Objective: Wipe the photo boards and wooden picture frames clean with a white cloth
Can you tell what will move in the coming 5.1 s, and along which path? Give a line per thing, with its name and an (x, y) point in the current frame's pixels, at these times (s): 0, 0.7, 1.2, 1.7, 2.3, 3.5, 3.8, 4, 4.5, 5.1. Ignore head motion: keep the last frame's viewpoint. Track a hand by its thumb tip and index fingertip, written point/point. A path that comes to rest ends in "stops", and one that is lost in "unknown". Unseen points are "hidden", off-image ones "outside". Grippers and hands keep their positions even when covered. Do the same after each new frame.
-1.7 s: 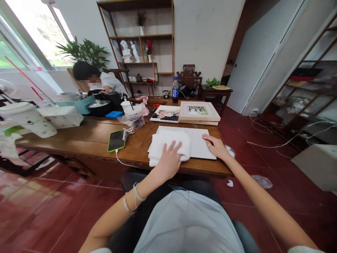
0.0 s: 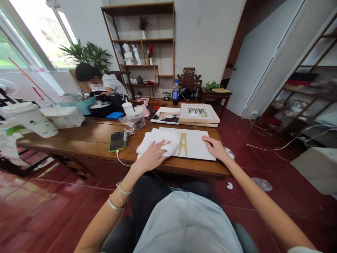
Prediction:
white cloth: (158, 143) (166, 135) (175, 145) (175, 131) (198, 143) (155, 126) stops
dark bridal photo board with white back: (183, 144) (183, 144) (183, 144) (183, 143) (182, 143) (186, 144) (189, 150) stops
left hand: (167, 156)/(167, 158) (177, 140)/(177, 139) (186, 159)/(188, 157) (188, 139)/(187, 137) (208, 157)/(208, 153) (155, 134)/(160, 135) (156, 137)/(162, 137) (156, 137)/(162, 138) (157, 137)/(162, 138) (157, 135)/(160, 135)
right hand: (207, 143)/(200, 140) (207, 143)/(200, 140) (206, 143)/(200, 140) (207, 143)/(200, 140) (216, 135)/(215, 130) (177, 172)/(176, 150) (182, 171)/(181, 156) (182, 170)/(182, 155) (183, 167)/(182, 155) (182, 173)/(182, 157)

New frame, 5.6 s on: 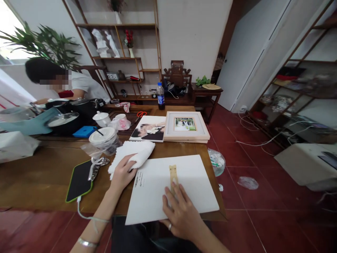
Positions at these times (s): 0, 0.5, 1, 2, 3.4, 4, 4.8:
dark bridal photo board with white back: (173, 186) (173, 185) (173, 186) (173, 194) (173, 187) (174, 192) (176, 188)
right hand: (164, 222)/(163, 199) (163, 222)/(162, 199) (163, 222)/(162, 199) (163, 212)/(163, 202) (161, 220)/(162, 200) (163, 225)/(164, 206) (171, 205)/(166, 201)

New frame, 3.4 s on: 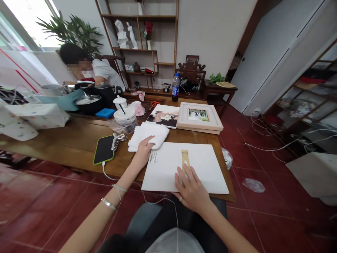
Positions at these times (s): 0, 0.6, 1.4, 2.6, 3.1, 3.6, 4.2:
right hand: (173, 192)/(175, 175) (175, 196)/(177, 180) (183, 181)/(179, 177) (181, 184)/(179, 176) (181, 182)/(178, 174) (182, 178)/(177, 173) (183, 178)/(178, 171)

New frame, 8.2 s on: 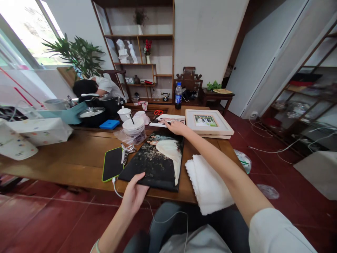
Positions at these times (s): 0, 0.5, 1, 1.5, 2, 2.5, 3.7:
dark bridal photo board with white back: (157, 159) (160, 151) (162, 144) (164, 137) (167, 136) (167, 135) hidden
left hand: (146, 173)/(146, 164) (156, 168)/(145, 172) (159, 156)/(150, 158) (164, 142)/(157, 143) (169, 135)/(164, 133) (168, 134)/(166, 132) unknown
right hand: (172, 127)/(164, 121) (172, 127)/(163, 121) (172, 123)/(164, 118) (169, 124)/(164, 119) (170, 135)/(166, 131) (174, 131)/(170, 127) (226, 123)/(230, 123)

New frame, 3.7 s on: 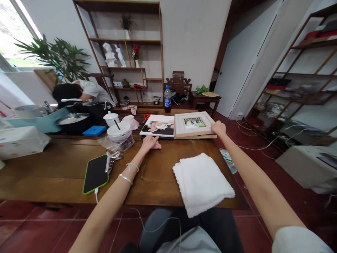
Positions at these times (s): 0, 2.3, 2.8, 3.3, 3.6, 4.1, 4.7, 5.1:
white cloth: (203, 183) (223, 185) (221, 181) (237, 171) (206, 179) (205, 171) (197, 152) (197, 168)
wooden frame with garden wedding photo: (194, 123) hidden hidden (179, 170) stops
right hand: (212, 125)/(215, 124) (247, 186)/(246, 186) (230, 179)/(228, 172) (249, 197)/(248, 197) (222, 205)/(208, 202) (225, 188)/(211, 179) (196, 164)/(186, 157) (198, 186)/(184, 179)

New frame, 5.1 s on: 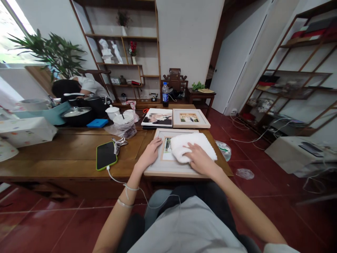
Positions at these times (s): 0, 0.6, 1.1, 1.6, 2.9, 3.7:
white cloth: (193, 148) (191, 130) (191, 150) (191, 131) (196, 140) (194, 128)
right hand: (193, 161)/(182, 156) (191, 136)/(184, 131) (198, 151)/(194, 150) (193, 136)/(183, 132) (192, 149)/(184, 144) (192, 137)/(186, 130)

